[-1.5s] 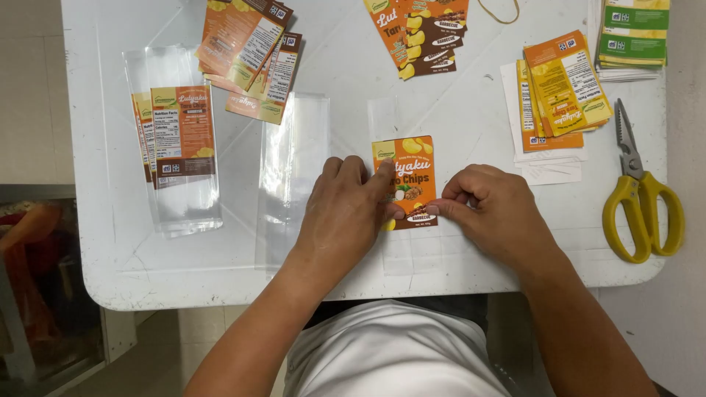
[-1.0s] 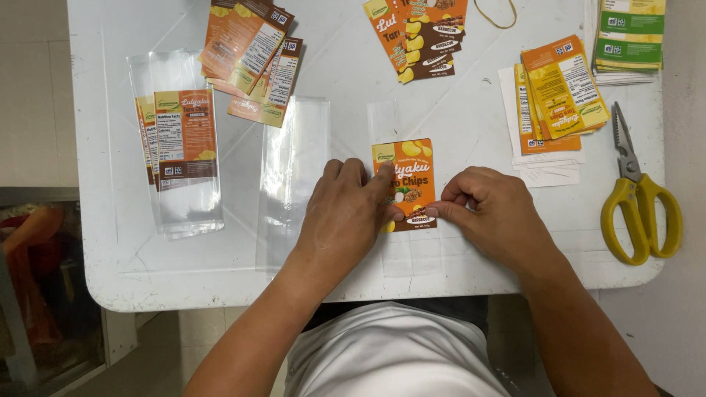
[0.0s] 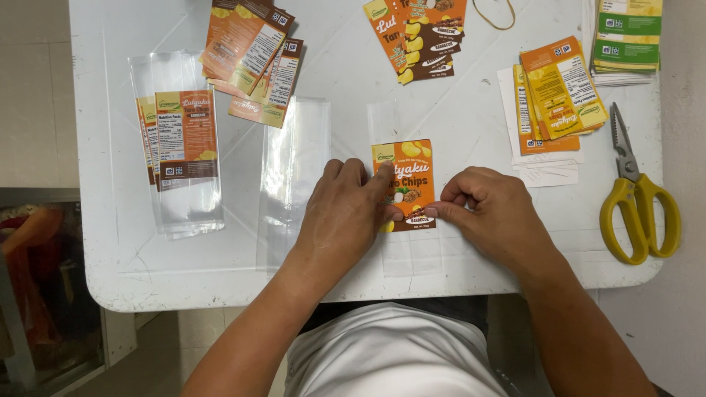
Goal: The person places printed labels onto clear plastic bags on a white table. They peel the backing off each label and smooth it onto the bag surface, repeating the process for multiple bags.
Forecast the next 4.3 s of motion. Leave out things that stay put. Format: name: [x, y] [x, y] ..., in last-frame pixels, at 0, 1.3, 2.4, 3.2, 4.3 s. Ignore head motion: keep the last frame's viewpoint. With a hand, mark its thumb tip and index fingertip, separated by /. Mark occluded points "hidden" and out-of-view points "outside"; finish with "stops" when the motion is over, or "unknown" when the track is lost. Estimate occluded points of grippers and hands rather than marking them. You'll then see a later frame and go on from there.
orange taro chips label: [404, 185] [405, 147] [397, 185] [403, 210] [216, 187]
clear plastic bag: [404, 192] [404, 192] [396, 196] [399, 217] [213, 197]
white label backing paper: hidden [429, 182] outside outside outside
stack of clear bags with nutrition labels: [180, 141] [180, 141] [180, 141] [180, 141] [118, 128]
left hand: [398, 206]/[389, 168] [405, 169]/[370, 100] outside [302, 235]/[269, 196] [145, 171]/[101, 154]
right hand: [433, 205]/[444, 205] [417, 149]/[407, 142] [374, 249]/[376, 217] [389, 312]/[389, 256] [223, 304]/[206, 237]

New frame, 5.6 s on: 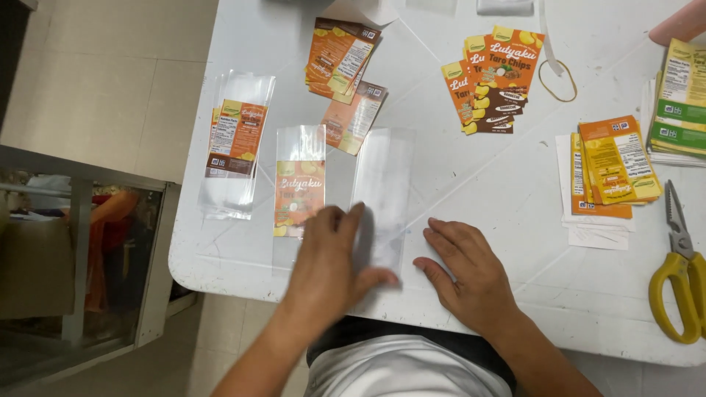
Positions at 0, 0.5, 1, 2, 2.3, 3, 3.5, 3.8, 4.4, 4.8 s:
orange taro chips label: [512, 63] [512, 63] [512, 63] [508, 63] [530, 72] [512, 253] [437, 233] [444, 234] [454, 260] [462, 259]
clear plastic bag: [381, 207] [380, 254] [485, 242] [523, 229] stops
left hand: [400, 280]/[361, 208] [381, 332]/[376, 304] [471, 311]/[482, 294] [445, 290]/[436, 255] [448, 276]/[445, 280] [427, 229]/[422, 259] [435, 227]/[429, 221] [442, 229]/[435, 221] [488, 245]/[464, 247] [494, 253]/[469, 252]
right hand: [418, 260]/[426, 235] [446, 266]/[451, 242] [547, 161]/[548, 146] [507, 74]/[527, 23] [565, 58]/[569, 54] [562, 231]/[565, 227] [500, 248]/[512, 207] [471, 256]/[480, 218] [495, 256]/[500, 242] [504, 257]/[524, 253]

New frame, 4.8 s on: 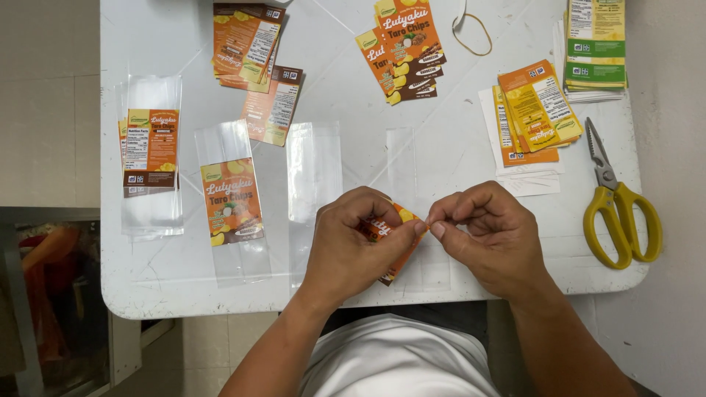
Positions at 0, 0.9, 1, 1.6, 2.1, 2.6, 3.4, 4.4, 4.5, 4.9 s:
orange taro chips label: [395, 238] [390, 229] [390, 229] [389, 220] [390, 217] [397, 196] [401, 185] [390, 185] [392, 184] [396, 184]
left hand: [420, 228]/[398, 231] [420, 223]/[397, 226] [418, 222]/[398, 227] [418, 217]/[395, 225] [419, 217]/[396, 225] [428, 207]/[407, 196] [421, 212]/[427, 212] [417, 214]/[421, 222] [415, 216]/[419, 223] [418, 221]/[422, 228]
right hand: [436, 228]/[454, 220] [436, 224]/[460, 227] [436, 224]/[460, 227] [434, 222]/[456, 228] [432, 220]/[451, 222] [442, 217]/[471, 209] [437, 210]/[462, 218] [438, 217]/[457, 229] stops

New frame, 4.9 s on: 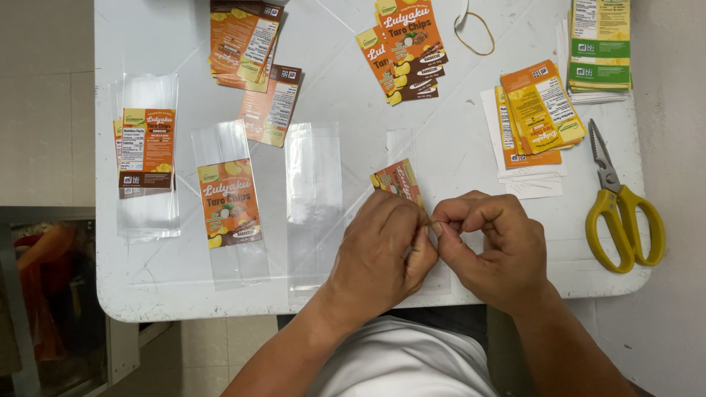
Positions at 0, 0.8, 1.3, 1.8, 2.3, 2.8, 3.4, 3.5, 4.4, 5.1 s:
orange taro chips label: [397, 187] [412, 253] [422, 203] [417, 198] [419, 208] stops
left hand: [419, 225]/[423, 232] [402, 234]/[406, 242] [408, 205]/[382, 141] [403, 201]/[403, 189] [411, 233]/[405, 198] stops
right hand: [440, 224]/[461, 231] [421, 280]/[409, 265] [430, 210]/[446, 219] [443, 210]/[462, 214] [445, 219]/[464, 224] [447, 222]/[465, 228] [444, 219]/[464, 226] [445, 219]/[464, 227] [443, 220]/[463, 227] [442, 204]/[460, 209]

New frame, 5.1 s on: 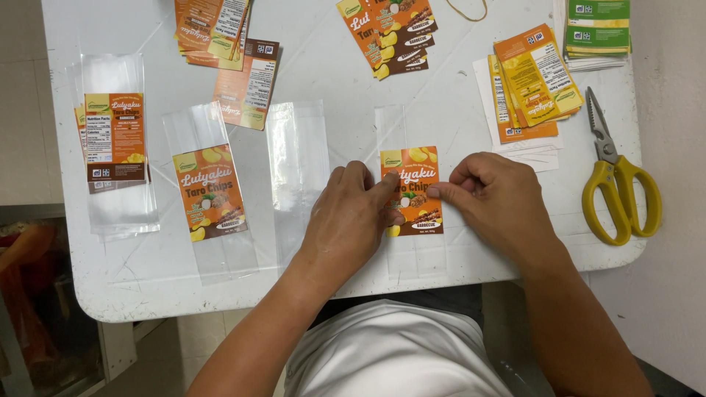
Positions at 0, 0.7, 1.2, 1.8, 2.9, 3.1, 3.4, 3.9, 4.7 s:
orange taro chips label: [411, 191] [412, 191] [419, 169] [402, 190] [400, 207] [397, 208] [380, 203] [199, 199] [202, 203]
clear plastic bag: [411, 196] [411, 196] [411, 196] [404, 193] [399, 214] [395, 211] [377, 206] [196, 206] [203, 205]
clear plastic bag: [300, 191] [300, 191] [300, 191] [300, 191] [300, 191] [300, 191] [300, 191] [300, 191] [304, 229]
white label backing paper: hidden hidden [411, 187] [333, 304] outside outside stops
left hand: [402, 214]/[395, 177] [397, 211]/[395, 182] [412, 183]/[370, 110] [322, 310]/[288, 238] outside [286, 86]/[283, 65] [378, 228]/[360, 198] [186, 221]/[152, 200] [307, 303]/[302, 276]
right hand: [436, 184]/[455, 189] [430, 147]/[432, 142] [428, 159]/[414, 154] [390, 226]/[411, 166] [380, 312]/[379, 245] [386, 294]/[381, 246] [395, 284]/[383, 248] [393, 259]/[393, 230] [444, 72]/[449, 56]

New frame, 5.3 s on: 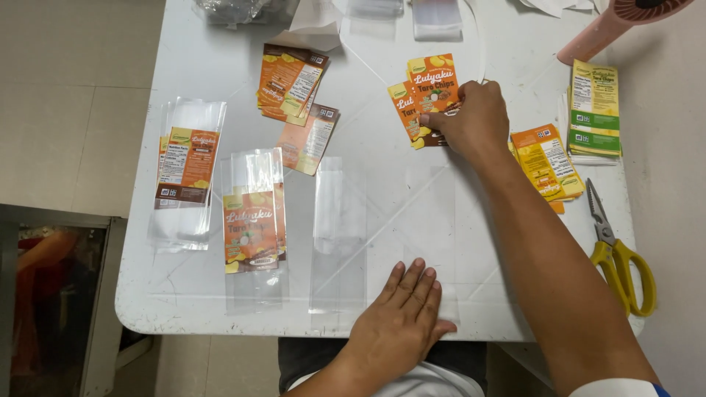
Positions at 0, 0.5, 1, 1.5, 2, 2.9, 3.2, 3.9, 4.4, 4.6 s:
orange taro chips label: [435, 88] [439, 82] [472, 77] [434, 252] [418, 279] [417, 273] [418, 271] [418, 267] [421, 264] [424, 261]
left hand: [459, 326]/[440, 286] [458, 326]/[437, 283] [459, 326]/[438, 281] [427, 253]/[415, 257] [445, 268]/[429, 274] [449, 276]/[427, 277] [449, 275]/[428, 276] [448, 271]/[428, 273] [450, 270]/[431, 274] [452, 268]/[433, 267]
right hand: [420, 118]/[453, 106] [435, 111]/[466, 92] [488, 99]/[497, 108] [449, 281]/[451, 270] [460, 277]/[461, 265] [462, 280]/[479, 269] [460, 281]/[481, 272] [460, 278]/[477, 273] [463, 275]/[483, 271] [465, 275]/[488, 269]

